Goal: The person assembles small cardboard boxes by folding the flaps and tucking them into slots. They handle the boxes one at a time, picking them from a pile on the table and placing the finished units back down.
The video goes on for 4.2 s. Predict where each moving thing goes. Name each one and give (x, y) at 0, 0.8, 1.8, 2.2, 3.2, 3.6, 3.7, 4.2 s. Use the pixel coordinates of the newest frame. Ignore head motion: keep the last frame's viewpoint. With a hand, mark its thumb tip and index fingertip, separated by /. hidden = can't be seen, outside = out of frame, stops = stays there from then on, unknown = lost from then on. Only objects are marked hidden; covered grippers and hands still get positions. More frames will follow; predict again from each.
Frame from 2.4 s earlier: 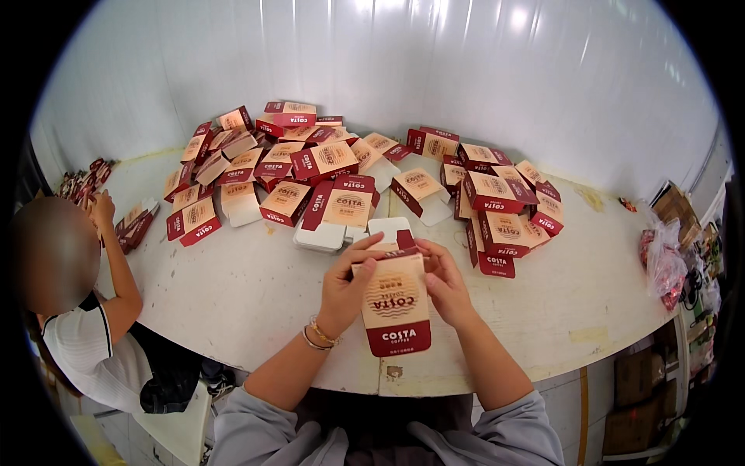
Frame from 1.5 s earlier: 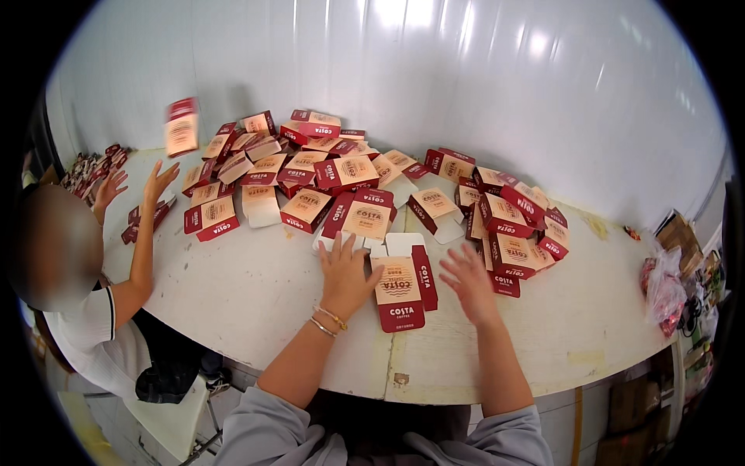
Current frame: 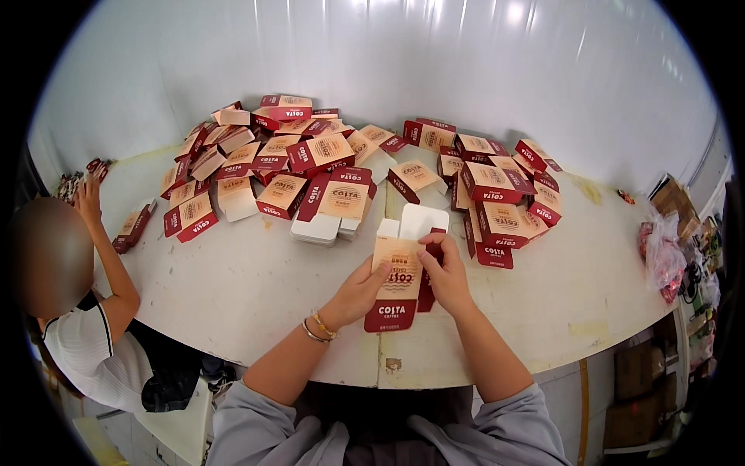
red and tan Costa box: (400, 275) (397, 277) (392, 272) (400, 273) (402, 302) (402, 304) stops
left hand: (388, 262)/(401, 254) (399, 280)/(392, 249) (360, 243)/(362, 238) (383, 263)/(370, 226) (395, 272)/(388, 263) (382, 266)/(377, 243) (381, 262)/(379, 243) (375, 262)/(386, 255)
right hand: (418, 256)/(422, 243) (418, 262)/(430, 258) (403, 280)/(423, 226) (412, 266)/(423, 224) (410, 274)/(415, 267) (406, 273)/(409, 251) (403, 273)/(406, 253) (410, 267)/(413, 262)

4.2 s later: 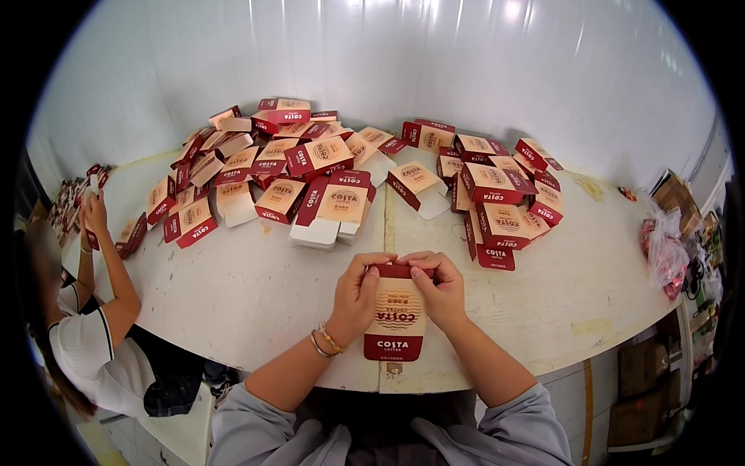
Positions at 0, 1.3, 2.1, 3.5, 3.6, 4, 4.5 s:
red and tan Costa box: (396, 312) (485, 232) (511, 243) stops
red and tan Costa box: (338, 204) (332, 204) (384, 233) (413, 289) (414, 284) (401, 280) (394, 294)
left hand: (374, 267)/(385, 260) (331, 248)/(322, 238) (327, 234)/(328, 241) (393, 283)/(377, 236) (392, 277)/(379, 237) (389, 275)/(397, 256) (401, 281)/(384, 247)
right hand: (409, 271)/(412, 266) (436, 242)/(427, 236) (414, 270)/(437, 219) (458, 288)/(398, 258) (441, 275)/(406, 256) (418, 265)/(427, 232) (409, 285)/(421, 272)

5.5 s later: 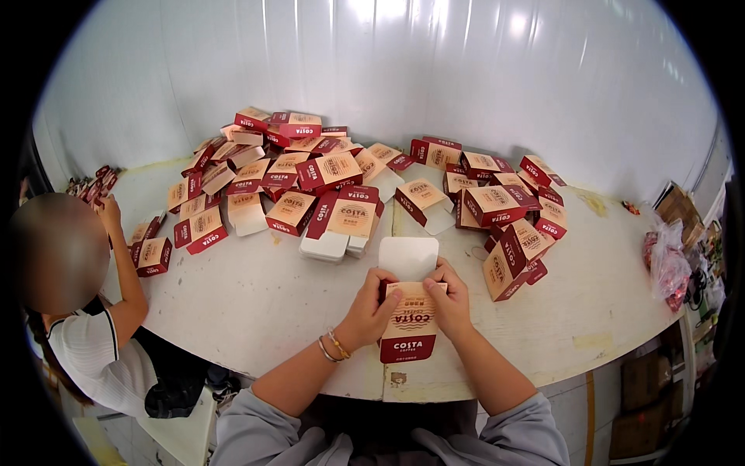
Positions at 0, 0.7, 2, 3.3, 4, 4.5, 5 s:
red and tan Costa box: (409, 310) (410, 312) (402, 323) (428, 216) stops
red and tan Costa box: (348, 218) (348, 218) (348, 218) (344, 220) (378, 276) (386, 301) (410, 284)
left hand: (398, 294)/(393, 281) (402, 291)/(392, 261) (389, 280)/(397, 276) (337, 254)/(333, 246) (316, 269)/(326, 267) (335, 262)/(354, 240) (401, 289)/(410, 276)
right hand: (422, 283)/(429, 285) (431, 273)/(444, 255) (421, 283)/(428, 284) (434, 262)/(425, 255) (460, 250)/(429, 245) (405, 286)/(406, 261) (444, 263)/(452, 245)

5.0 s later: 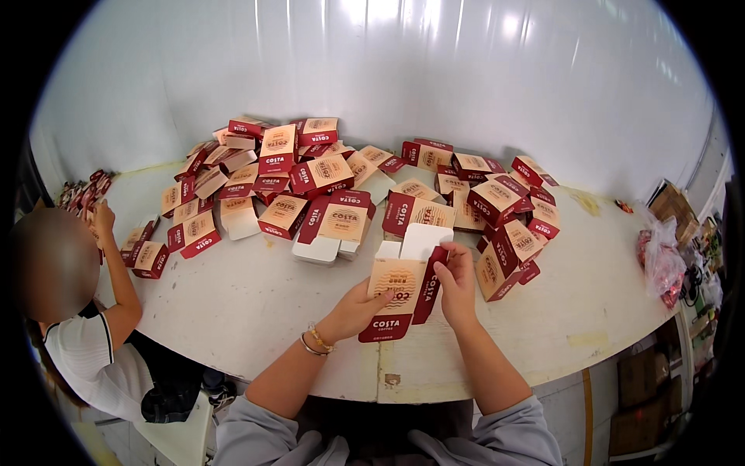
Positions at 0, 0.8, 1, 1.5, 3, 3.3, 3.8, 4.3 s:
red and tan Costa box: (402, 287) (400, 295) (401, 294) (406, 301) (400, 317) stops
left hand: (393, 292)/(402, 278) (393, 294)/(399, 274) (397, 295)/(397, 270) (388, 284)/(385, 268) (387, 286)/(388, 285) (386, 287)/(380, 273) (386, 288)/(376, 264) (382, 287)/(391, 274)
right hand: (435, 265)/(443, 247) (437, 261)/(439, 270) (432, 264)/(436, 275) (422, 289)/(446, 228) (415, 280)/(420, 247) (416, 291)/(418, 260) (405, 296)/(405, 269) (410, 290)/(412, 279)

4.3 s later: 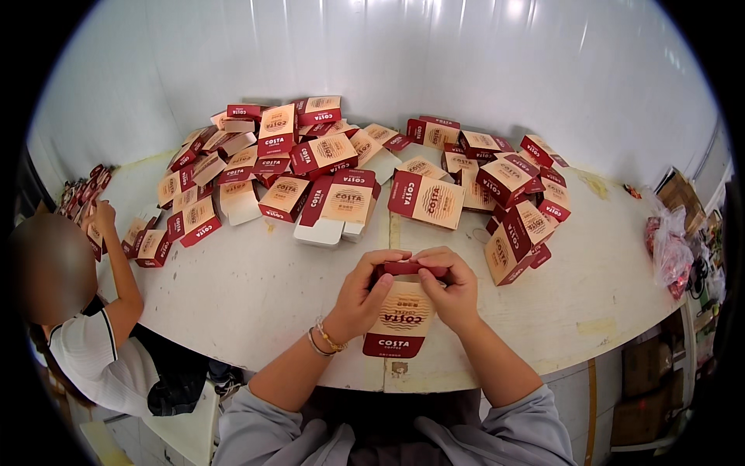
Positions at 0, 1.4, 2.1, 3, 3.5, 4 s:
red and tan Costa box: (399, 310) (464, 194) (462, 250) stops
red and tan Costa box: (341, 203) (339, 203) (372, 295) (418, 261) (418, 257) (413, 276)
left hand: (386, 272)/(396, 258) (331, 245)/(327, 231) (312, 266)/(323, 255) (400, 279)/(404, 266) (403, 283)/(396, 243) (388, 261)/(385, 240)
right hand: (417, 275)/(418, 263) (462, 235)/(452, 224) (395, 306)/(387, 271) (440, 258)/(446, 238) (430, 262)/(445, 257) (429, 264)/(463, 216)

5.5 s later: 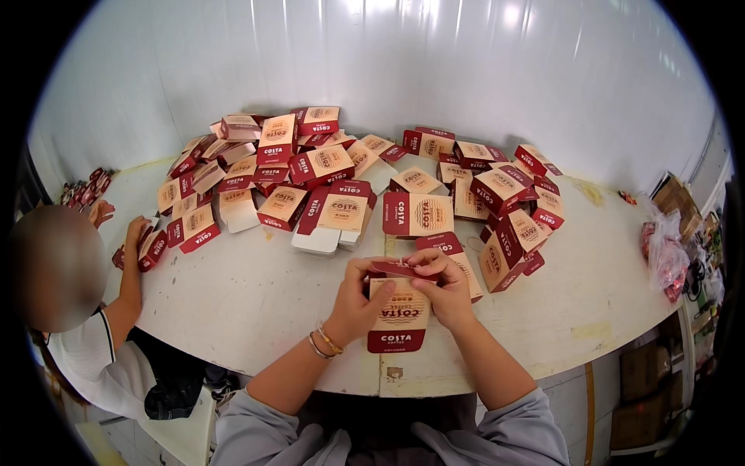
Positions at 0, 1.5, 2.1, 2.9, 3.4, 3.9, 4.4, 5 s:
red and tan Costa box: (398, 308) (397, 313) (400, 325) (400, 317) (398, 313) (393, 311) (392, 315) (383, 310)
left hand: (391, 281)/(377, 262) (384, 279)/(394, 258) (386, 276)/(398, 273) (381, 270)/(385, 258) (393, 277)/(392, 251) (375, 264)/(387, 257) (378, 270)/(388, 272) (361, 253)/(373, 252)
right hand: (412, 286)/(418, 272) (416, 279)/(422, 283) (419, 267)/(419, 276) (411, 278)/(414, 266) (416, 279)/(428, 277) (399, 297)/(404, 271) (403, 285)/(405, 274) (416, 281)/(409, 256)

